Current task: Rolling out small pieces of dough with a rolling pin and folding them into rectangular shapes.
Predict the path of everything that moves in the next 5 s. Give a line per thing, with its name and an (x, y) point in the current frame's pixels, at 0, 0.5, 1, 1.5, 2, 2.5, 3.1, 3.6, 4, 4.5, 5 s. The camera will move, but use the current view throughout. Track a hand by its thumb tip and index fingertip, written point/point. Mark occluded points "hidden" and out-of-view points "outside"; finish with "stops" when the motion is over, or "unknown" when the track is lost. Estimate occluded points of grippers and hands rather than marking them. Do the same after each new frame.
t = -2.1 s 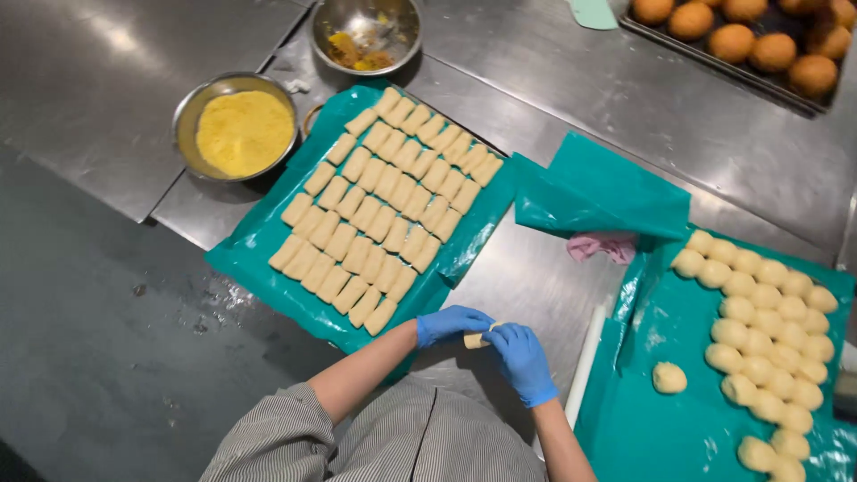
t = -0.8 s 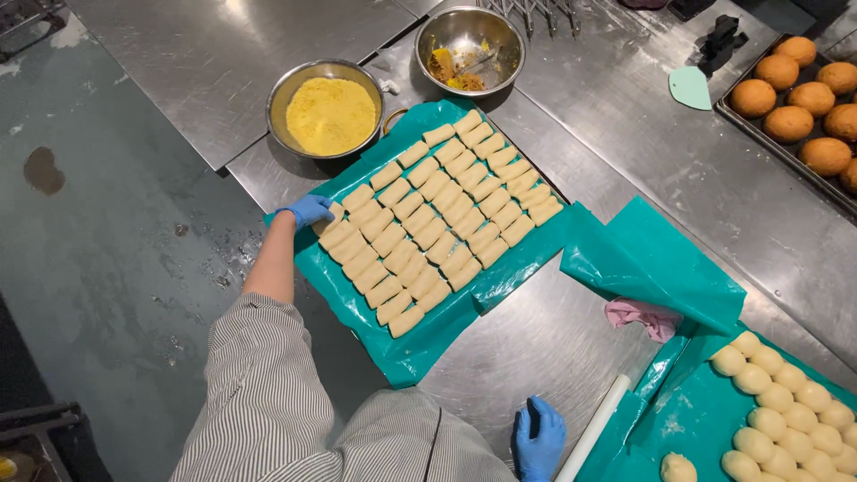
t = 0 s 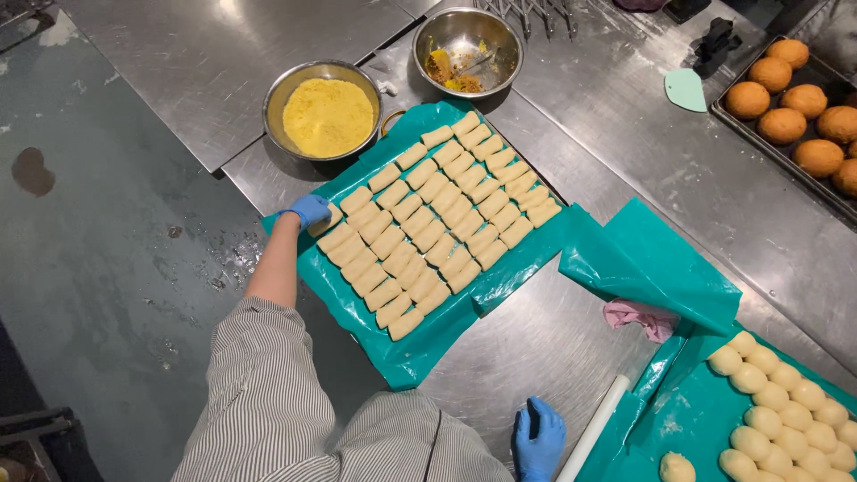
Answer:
folded rectangular dough piece: (325, 220) (329, 218) (346, 187) stops
small pale dough piece: hidden hidden hidden hidden (719, 339) (751, 330) (541, 383) (543, 390) (544, 397) (533, 397) (548, 369)
white rolling pin: (593, 428) (593, 428) (593, 428) (593, 428) (593, 428) (593, 428) (593, 428) (596, 426) (556, 395) (525, 410) (565, 351)
left hand: (331, 215)/(328, 214) (326, 212)/(327, 208) (322, 202)/(318, 186) (539, 381)/(545, 372) (542, 383)/(545, 376) (542, 383)/(544, 375) (530, 372)/(532, 363) (550, 410)/(564, 394) (539, 386)/(567, 375) (512, 398)/(527, 368) (565, 318)/(573, 291)
right hand: (521, 411)/(535, 399) (522, 406)/(534, 394) (519, 397)/(529, 388) (726, 426)/(741, 427) (740, 398)/(724, 394) (757, 326)/(738, 317) (548, 389)/(572, 388) (582, 449)/(612, 448) (561, 435)/(580, 421) (535, 427)/(570, 414) (584, 354)/(606, 333)

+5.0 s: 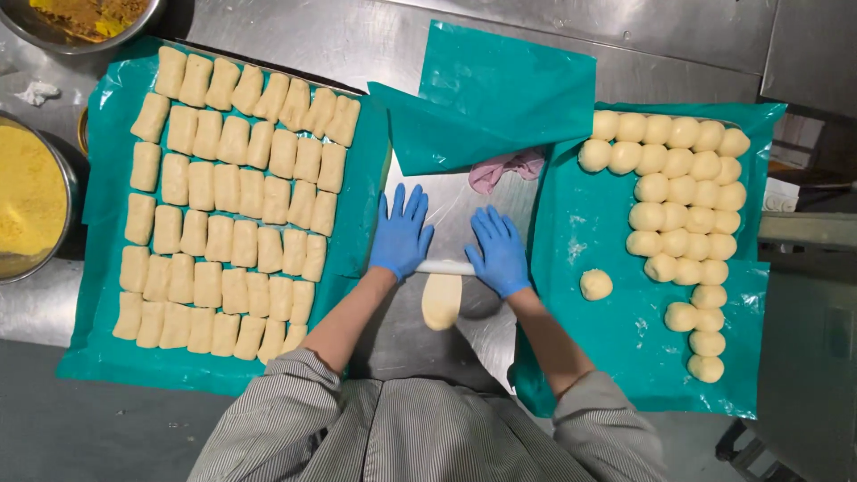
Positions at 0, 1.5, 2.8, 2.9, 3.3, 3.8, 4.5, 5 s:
small pale dough piece: (441, 297) (449, 312) (450, 337) (447, 345) (443, 336) (448, 326) stops
white rolling pin: (447, 266) (444, 386) (514, 451) stops
left hand: (431, 228)/(423, 193) (415, 358)/(411, 323) (462, 309)/(462, 272) (457, 320)/(462, 282) (438, 376)/(438, 324) (440, 343)/(433, 302) (444, 342)/(435, 303) (440, 327)/(442, 302)
right hand: (468, 249)/(476, 215) (467, 366)/(475, 343) (471, 303)/(482, 274) (463, 310)/(468, 277) (440, 361)/(460, 324) (444, 341)/(473, 305) (447, 334)/(474, 301) (452, 333)/(457, 310)

